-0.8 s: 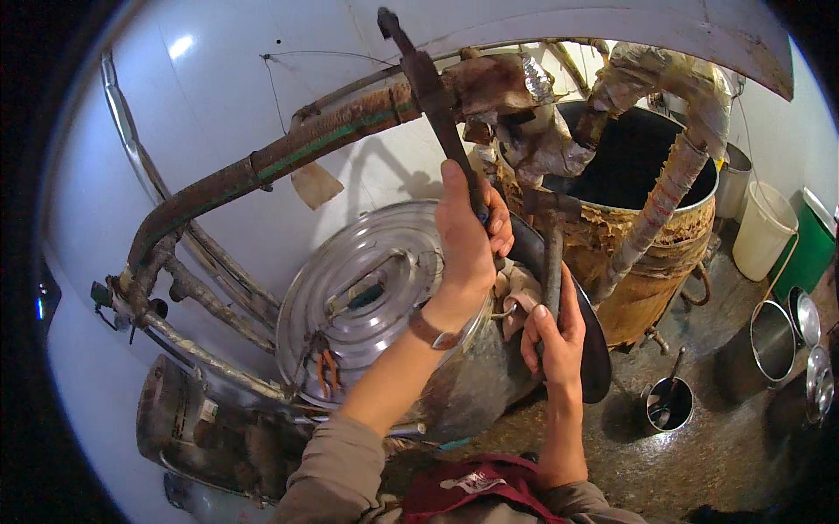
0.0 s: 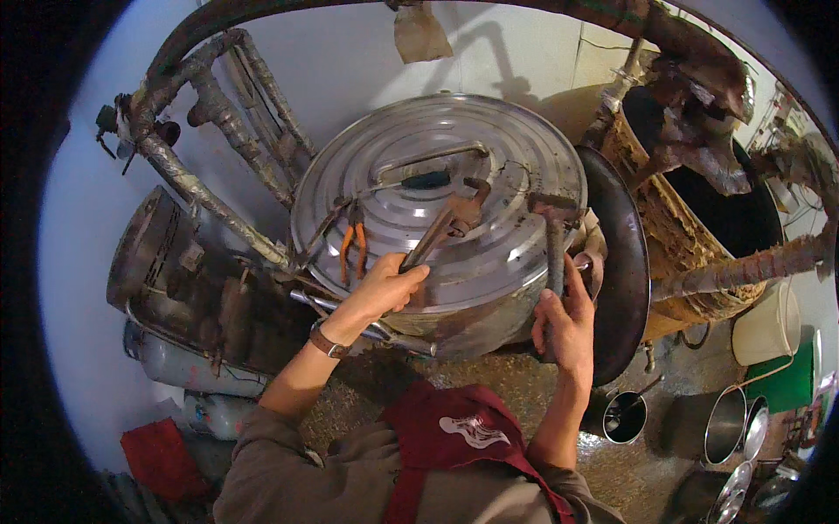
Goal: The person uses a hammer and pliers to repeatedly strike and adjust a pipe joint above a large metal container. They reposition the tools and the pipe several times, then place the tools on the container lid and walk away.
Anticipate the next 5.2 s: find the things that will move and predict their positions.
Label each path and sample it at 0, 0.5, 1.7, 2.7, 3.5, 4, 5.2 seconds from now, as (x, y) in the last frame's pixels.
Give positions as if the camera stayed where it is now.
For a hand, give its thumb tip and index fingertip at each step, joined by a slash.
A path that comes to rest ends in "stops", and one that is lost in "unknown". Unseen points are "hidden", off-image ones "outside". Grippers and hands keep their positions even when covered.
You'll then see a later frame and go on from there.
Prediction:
rusty pipe wrench: (439, 228) (432, 229) (422, 242) stops
hammer: (554, 252) (500, 251) (468, 273) stops
left hand: (429, 264)/(417, 279) (412, 262)/(397, 263) (367, 387)/(367, 374) (374, 416)/(373, 410) (385, 420)/(381, 408) (385, 426)/(383, 409) (359, 404)/(356, 396)
right hand: (546, 293)/(562, 256) (495, 276)/(511, 245) (467, 411)/(469, 407) (379, 394)/(377, 384) (389, 399)/(390, 392) stops

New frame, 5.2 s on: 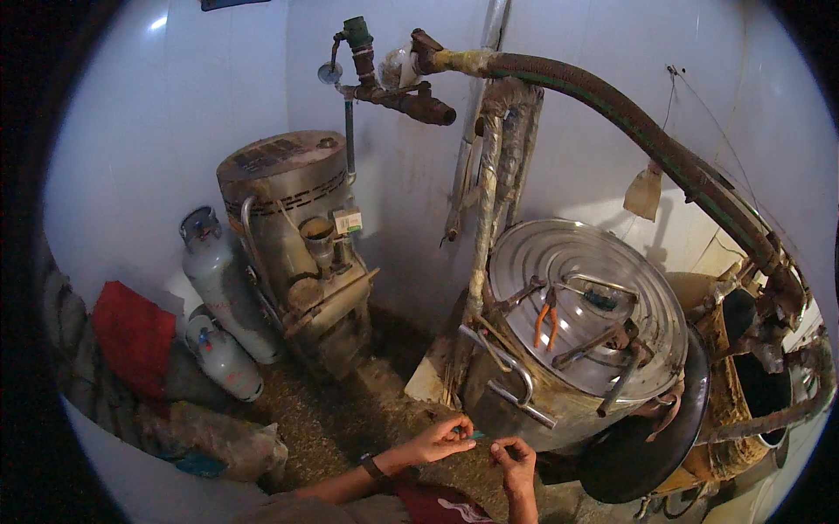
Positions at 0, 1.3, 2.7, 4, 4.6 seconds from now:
left hand: (475, 443)/(471, 436) (571, 498)/(577, 491) outside unknown
right hand: (494, 445)/(495, 446) outside unknown

